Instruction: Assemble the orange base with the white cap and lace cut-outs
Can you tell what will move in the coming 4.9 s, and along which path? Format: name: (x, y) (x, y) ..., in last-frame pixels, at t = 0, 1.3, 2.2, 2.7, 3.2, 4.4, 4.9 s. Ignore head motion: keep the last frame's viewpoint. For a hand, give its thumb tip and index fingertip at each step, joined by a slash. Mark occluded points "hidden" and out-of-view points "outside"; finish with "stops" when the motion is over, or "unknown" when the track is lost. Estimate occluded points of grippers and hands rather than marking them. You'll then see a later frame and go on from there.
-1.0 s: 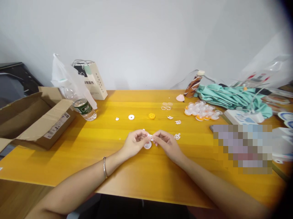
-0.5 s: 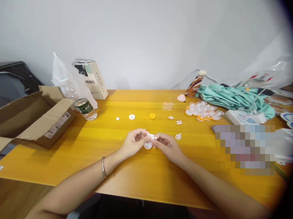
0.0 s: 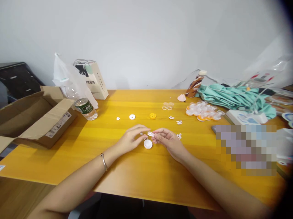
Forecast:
round white cap: (148, 144) (148, 144) (148, 144) (148, 144) (148, 144) (151, 139) (152, 138)
left hand: (145, 135)/(151, 130) (150, 138)/(151, 133) (151, 139)/(154, 133) (152, 136)/(150, 130) (152, 134)/(148, 131) (150, 137)/(154, 138) (150, 137)/(154, 138)
right hand: (155, 135)/(154, 133) (153, 138)/(154, 135) (153, 137)/(153, 135) (152, 137)/(154, 136) (151, 136)/(154, 136) (150, 141)/(149, 137) (150, 141)/(149, 136)

